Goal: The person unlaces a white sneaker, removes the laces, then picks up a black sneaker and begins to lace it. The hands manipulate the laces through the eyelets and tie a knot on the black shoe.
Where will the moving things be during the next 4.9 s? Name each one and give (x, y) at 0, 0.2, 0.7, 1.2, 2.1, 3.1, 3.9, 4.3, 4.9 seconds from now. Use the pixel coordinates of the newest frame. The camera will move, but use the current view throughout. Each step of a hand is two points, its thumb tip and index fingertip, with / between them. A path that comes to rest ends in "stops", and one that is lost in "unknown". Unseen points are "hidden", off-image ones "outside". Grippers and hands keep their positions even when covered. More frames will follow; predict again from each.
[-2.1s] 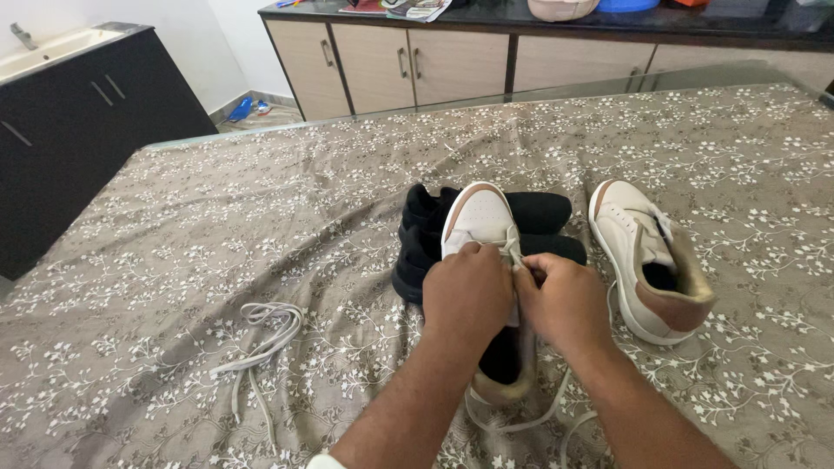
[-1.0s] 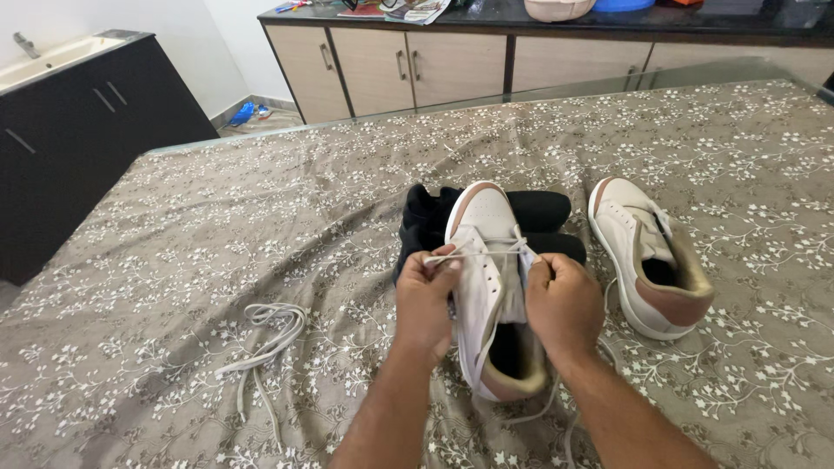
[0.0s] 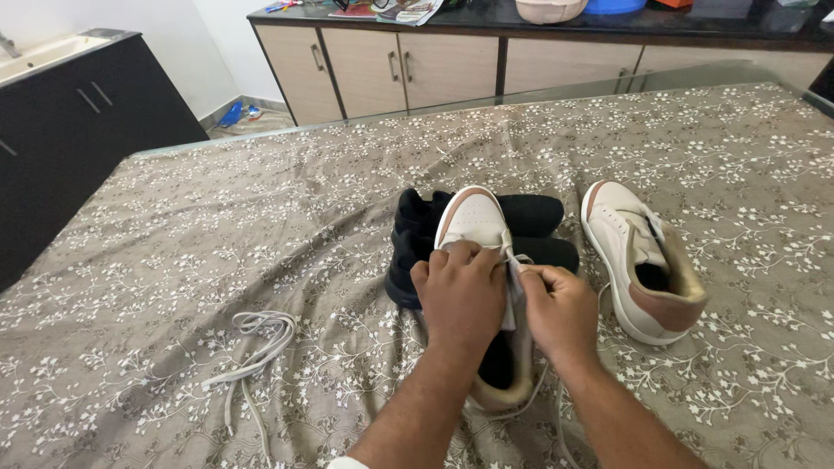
white shoelace: (508, 258) (503, 254) (439, 268) (479, 257) (464, 261) (467, 249) (537, 311) (544, 344) (555, 269)
left hand: (499, 263)/(494, 253) (490, 264)/(486, 258) (348, 297)/(351, 303) (473, 271)/(466, 251) (418, 266)/(420, 269) (457, 295)/(453, 264) (447, 297)/(446, 267) stops
right hand: (523, 269)/(521, 267) (526, 271)/(522, 269) (521, 272)/(525, 269) (513, 277)/(519, 268) (520, 279)/(520, 280) (500, 305)/(516, 275) (634, 267)/(618, 270) (589, 300)/(572, 315) (586, 328)/(579, 294)

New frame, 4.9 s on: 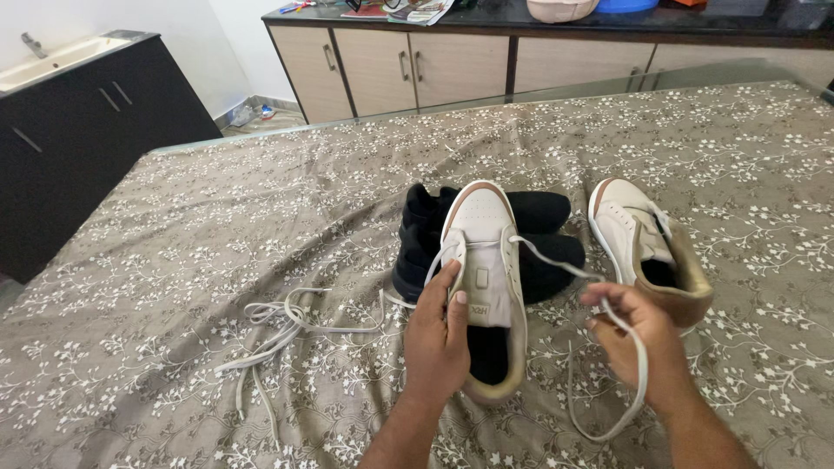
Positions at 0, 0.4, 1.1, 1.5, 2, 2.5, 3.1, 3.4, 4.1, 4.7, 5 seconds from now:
white shoelace: (560, 264) (536, 267) (465, 235) (468, 241) (456, 241) (460, 238) (486, 224) (448, 244) (471, 236) (469, 239) (458, 241)
left hand: (457, 292)/(453, 264) (472, 290)/(471, 271) (482, 260)/(446, 249) (450, 250)/(444, 251) (444, 252)/(454, 252) (440, 253)/(452, 252) stops
right hand: (590, 324)/(584, 290) (545, 293)/(556, 260) (481, 232)/(474, 217) (477, 249)/(481, 228) (459, 250)/(463, 239) (468, 241)/(474, 233) (520, 220)/(535, 211) (457, 252)/(456, 228) (493, 229)/(498, 228) (482, 232)/(484, 218) (457, 251)/(458, 229)

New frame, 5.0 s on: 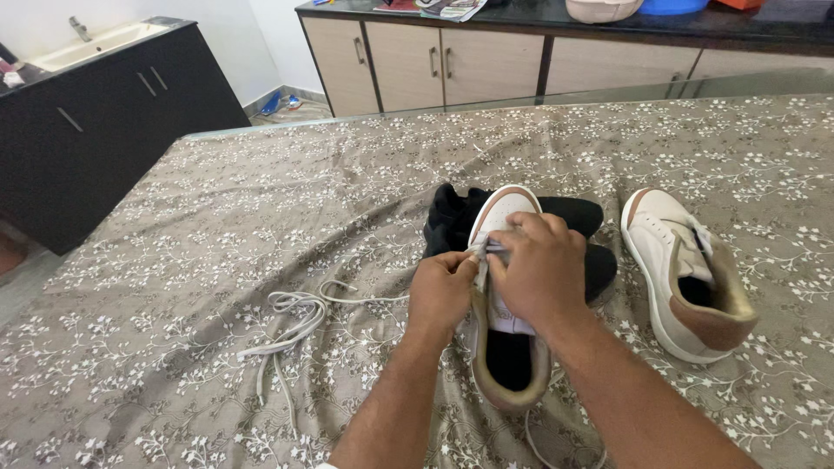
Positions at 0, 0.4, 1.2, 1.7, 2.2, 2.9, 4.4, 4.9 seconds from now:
white shoelace: (493, 248) (490, 247) (561, 267) (503, 250) (518, 249) (549, 259) (586, 319) (577, 322)
right hand: (491, 257)/(493, 235) (498, 255)/(502, 245) (603, 261)/(608, 238) (501, 260)/(504, 239) (527, 251)/(533, 248) (565, 256)/(567, 247) (613, 320)/(619, 311) (569, 340)/(578, 324)

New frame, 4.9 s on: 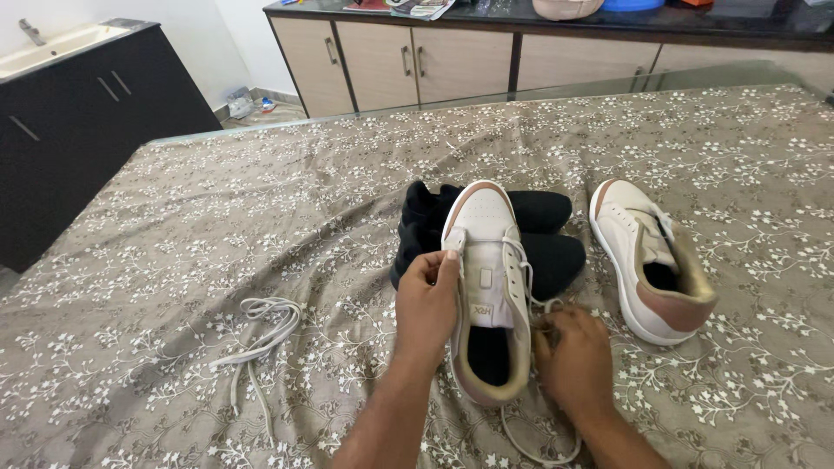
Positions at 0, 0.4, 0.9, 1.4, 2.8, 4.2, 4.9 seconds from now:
white shoelace: (545, 313) (580, 316) (469, 288) (462, 264) (543, 254) (577, 260) (524, 248)
left hand: (454, 254)/(458, 262) (497, 320)/(500, 315) (441, 313)/(447, 286) (408, 298)/(388, 285) (492, 312)/(510, 279) stops
right hand: (537, 330)/(546, 315) (596, 316)/(598, 313) (501, 386)/(489, 370) (539, 329)/(536, 329) (583, 269)/(577, 271) (661, 287)/(657, 287) (535, 255)/(541, 254)

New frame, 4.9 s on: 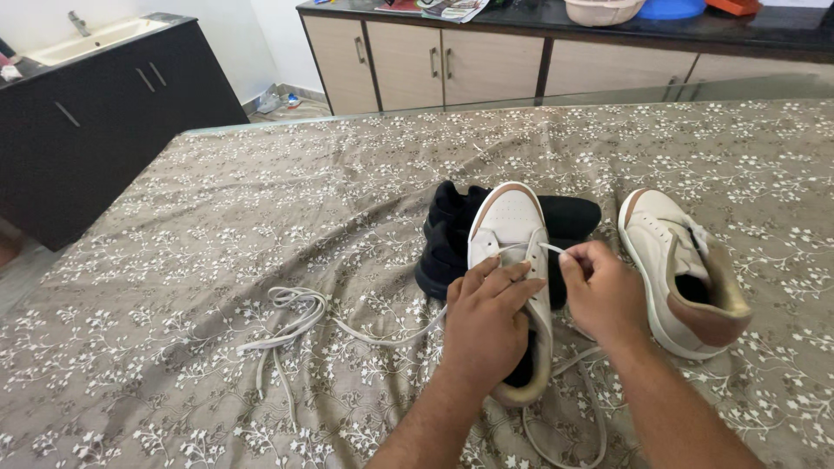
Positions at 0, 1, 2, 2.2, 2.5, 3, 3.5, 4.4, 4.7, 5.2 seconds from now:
white shoelace: (553, 250) (540, 271) (542, 247) (581, 259) (610, 274) (549, 258) (598, 323) (602, 352) (594, 358) (587, 363)
left hand: (514, 313)/(538, 283) (451, 280)/(458, 277) (464, 278)/(470, 284) (461, 278)/(469, 284) (464, 278)/(468, 281) (474, 280)/(471, 279) (478, 279)/(477, 279) (488, 318)/(478, 300) (473, 333)/(466, 318) (475, 341)/(472, 328)
right hand: (564, 258)/(570, 258) (541, 261)/(543, 259) (549, 255)/(551, 253) (598, 270)/(594, 269) (660, 293)/(661, 296) (538, 250)/(545, 249) (642, 303)/(634, 306) (626, 349)/(678, 349) (632, 359)/(648, 325) (597, 364)/(595, 346)

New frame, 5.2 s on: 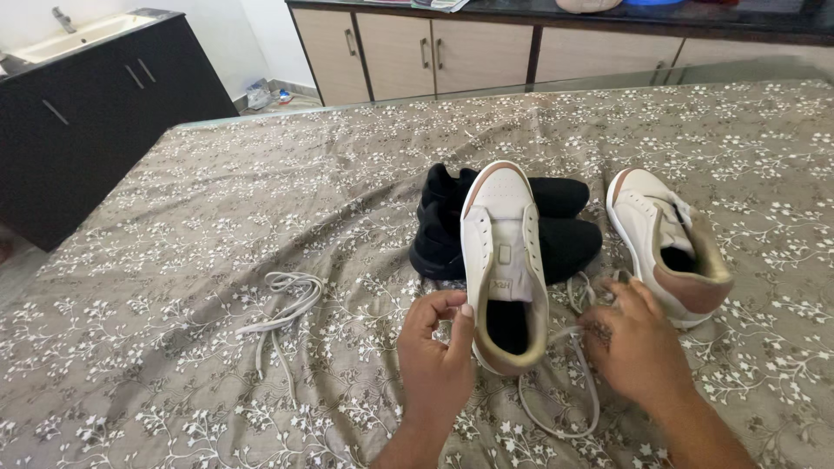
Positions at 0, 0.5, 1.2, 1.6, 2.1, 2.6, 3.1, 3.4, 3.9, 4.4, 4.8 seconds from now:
white shoelace: (573, 332) (560, 333) (473, 281) (518, 309) (493, 327) (443, 268) (436, 292) (452, 306) (446, 313) (449, 328) (442, 330)
left hand: (466, 310)/(463, 299) (550, 337)/(564, 301) (337, 258)/(356, 273) (505, 335)/(496, 287) (477, 282)/(518, 274) (261, 249)/(287, 227) (305, 259)/(313, 257) (279, 268)/(290, 267) (255, 277)/(261, 272) (300, 263)/(302, 254) (386, 251)/(387, 231)
right hand: (583, 334)/(581, 317) (581, 309)/(569, 309) (593, 304)/(597, 311) (560, 322)/(558, 330) (529, 339)/(483, 302) (601, 290)/(596, 301) (595, 300)/(597, 310) (634, 282)/(630, 295) (653, 285)/(643, 300) (606, 313)/(612, 314) (527, 329)/(530, 305)

